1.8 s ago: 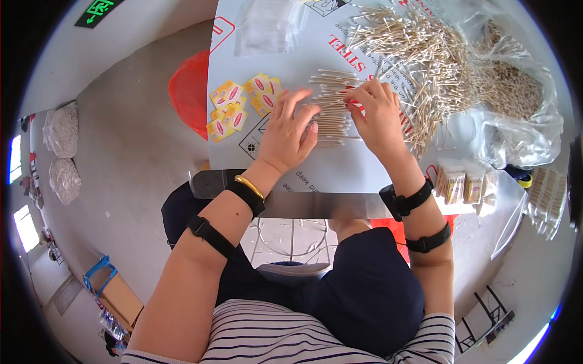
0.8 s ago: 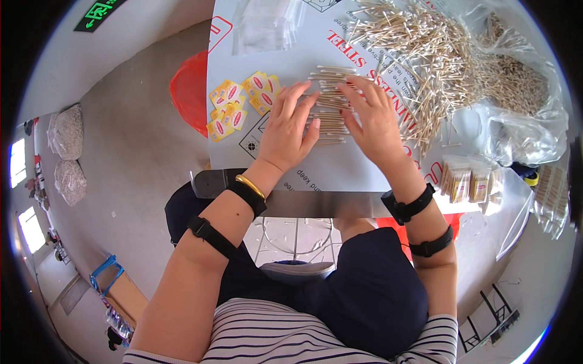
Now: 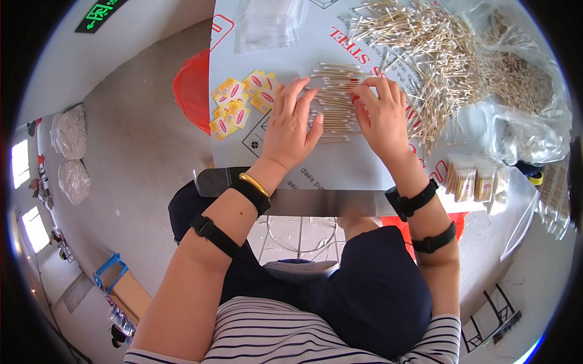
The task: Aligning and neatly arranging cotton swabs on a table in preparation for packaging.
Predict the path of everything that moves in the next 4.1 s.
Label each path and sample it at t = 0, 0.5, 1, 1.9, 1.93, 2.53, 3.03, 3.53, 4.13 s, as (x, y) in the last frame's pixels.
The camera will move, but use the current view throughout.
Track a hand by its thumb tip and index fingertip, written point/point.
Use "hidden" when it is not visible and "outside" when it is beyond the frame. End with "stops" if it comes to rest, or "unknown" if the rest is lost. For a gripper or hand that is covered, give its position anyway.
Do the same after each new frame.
single cotton swab: hidden hidden hidden (332, 74) (332, 74) (346, 73) (371, 298) outside hidden
left hand: (320, 116)/(314, 91) (321, 117)/(316, 87) (322, 118)/(315, 81) (329, 124)/(325, 91) (329, 124)/(324, 91) (311, 112)/(300, 87) (356, 326)/(354, 299) outside outside
right hand: (357, 104)/(354, 92) (356, 94)/(355, 89) (354, 96)/(356, 70) (342, 72)/(342, 72) (341, 72)/(341, 71) (347, 77)/(348, 74) (374, 296)/(381, 281) outside (445, 352)/(449, 356)

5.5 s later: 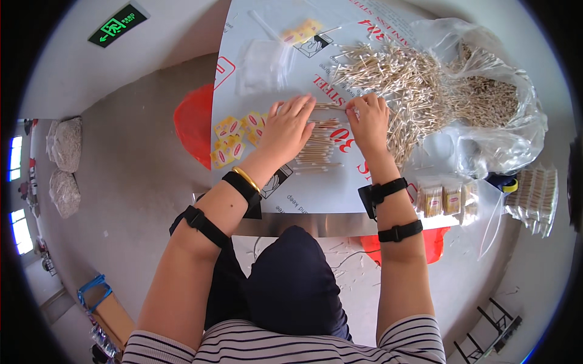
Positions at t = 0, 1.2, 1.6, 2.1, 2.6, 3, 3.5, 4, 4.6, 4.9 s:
single cotton swab: hidden (354, 104) (317, 102) (330, 105) hidden hidden hidden hidden hidden hidden
left hand: (311, 123)/(313, 99) (320, 137)/(324, 109) (320, 142)/(317, 109) (320, 133)/(314, 103) (321, 127)/(317, 101) (307, 125)/(297, 96) (325, 133)/(319, 106) (324, 134)/(323, 106) (319, 128)/(315, 106) (313, 130)/(311, 109)
right hand: (350, 111)/(349, 107) (358, 104)/(358, 103) (320, 98)/(318, 96) (351, 111)/(344, 102) (341, 94)/(342, 92) (337, 111)/(330, 104) (349, 120)/(343, 105) (341, 101)/(343, 98) (415, 273)/(417, 271) (364, 218)/(363, 217)

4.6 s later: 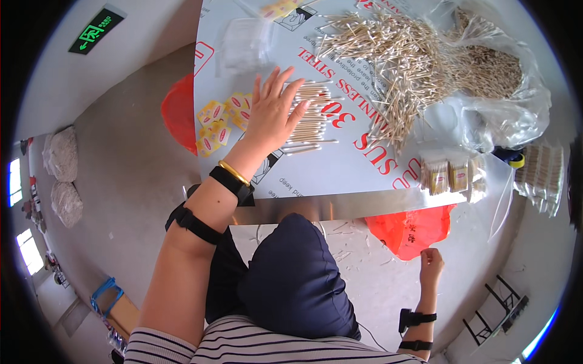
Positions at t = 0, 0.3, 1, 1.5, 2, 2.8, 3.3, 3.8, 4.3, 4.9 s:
row of wooden cotton swabs: (312, 116) (312, 116) (314, 119) (310, 117) (314, 117) (309, 119) (306, 117) (299, 118) (306, 118) (307, 114)
left hand: (308, 103)/(302, 81) (302, 106)/(298, 84) (314, 110)/(312, 84) (304, 109)/(297, 81) (309, 111)/(285, 76) (302, 87)/(283, 57) (286, 102)/(276, 71) (274, 99)/(264, 71) (295, 86)/(280, 56) (312, 130)/(300, 94)
right hand: (422, 253)/(424, 251) (364, 198)/(364, 196) (343, 95)/(335, 77) (338, 107)/(334, 85) (332, 109)/(337, 82) (324, 86)/(326, 64) (329, 117)/(335, 88) (285, 112)/(304, 74) (317, 82)/(316, 59) (310, 127)/(320, 93)

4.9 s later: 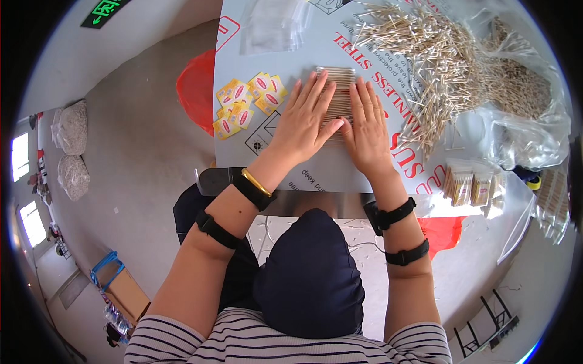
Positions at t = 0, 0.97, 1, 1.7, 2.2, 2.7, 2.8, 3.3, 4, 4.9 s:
small bunch of cotton swabs: hidden hidden hidden hidden hidden hidden hidden hidden (414, 140) (315, 156)
single cotton swab: hidden (343, 88) (343, 87) (338, 86) (388, 149) hidden hidden hidden hidden hidden
left hand: (342, 122)/(332, 82) (344, 132)/(332, 85) (344, 132)/(332, 85) (342, 128)/(332, 88) (331, 118)/(322, 83) (327, 116)/(323, 84) (327, 116)/(322, 84) (349, 96)/(349, 62) (353, 120)/(350, 81) (307, 167)/(313, 142)
right hand: (339, 118)/(353, 83) (357, 94)/(359, 82) (357, 91)/(358, 83) (348, 85)/(349, 82) (387, 160)/(377, 155) (414, 254)/(421, 249) (414, 252)/(420, 248) (344, 178)/(341, 156) (413, 155)/(416, 140) (323, 163)/(327, 154)

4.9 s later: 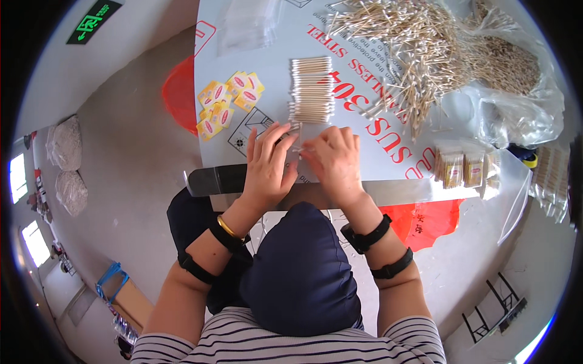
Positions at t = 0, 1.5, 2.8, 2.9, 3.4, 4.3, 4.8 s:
small bunch of cotton swabs: (297, 148) (311, 152) (309, 150) (312, 150) (311, 146) (303, 146) (322, 150)
left hand: (291, 161)/(294, 134) (292, 177)/(291, 171) (293, 155)/(293, 148) (294, 157)/(296, 152) (292, 157)/(292, 154) (287, 150)/(288, 141) (307, 164)/(315, 145)
right hand: (307, 155)/(309, 146) (324, 156)/(324, 141) (325, 155)/(328, 148) (321, 154)/(323, 146) (321, 168)/(322, 143) (309, 179)/(314, 144) (344, 161)/(348, 149)

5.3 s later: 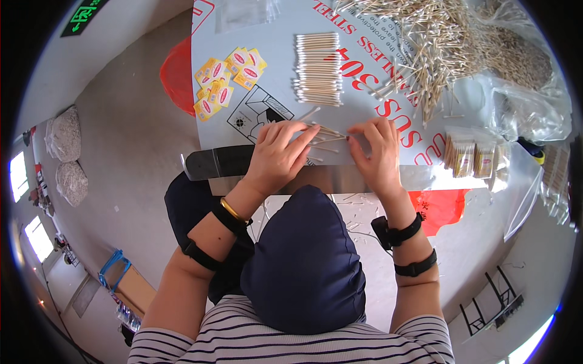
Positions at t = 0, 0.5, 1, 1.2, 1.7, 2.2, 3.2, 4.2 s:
small bunch of cotton swabs: (328, 135) (326, 133) (319, 133) (319, 132) (319, 132) (316, 132) stops
left hand: (306, 148)/(317, 128) (309, 148)/(317, 130) (296, 117)/(293, 113) (297, 115)/(294, 117) (299, 113)/(298, 114) (285, 127)/(293, 120) (298, 140)/(298, 138) (300, 153)/(291, 114)
right hand: (350, 142)/(353, 132) (346, 128)/(349, 124) (350, 138)/(349, 130) (348, 143)/(348, 137) (338, 146)/(341, 142) (338, 146)/(340, 141) (335, 138)/(338, 133) (333, 144)/(339, 130)

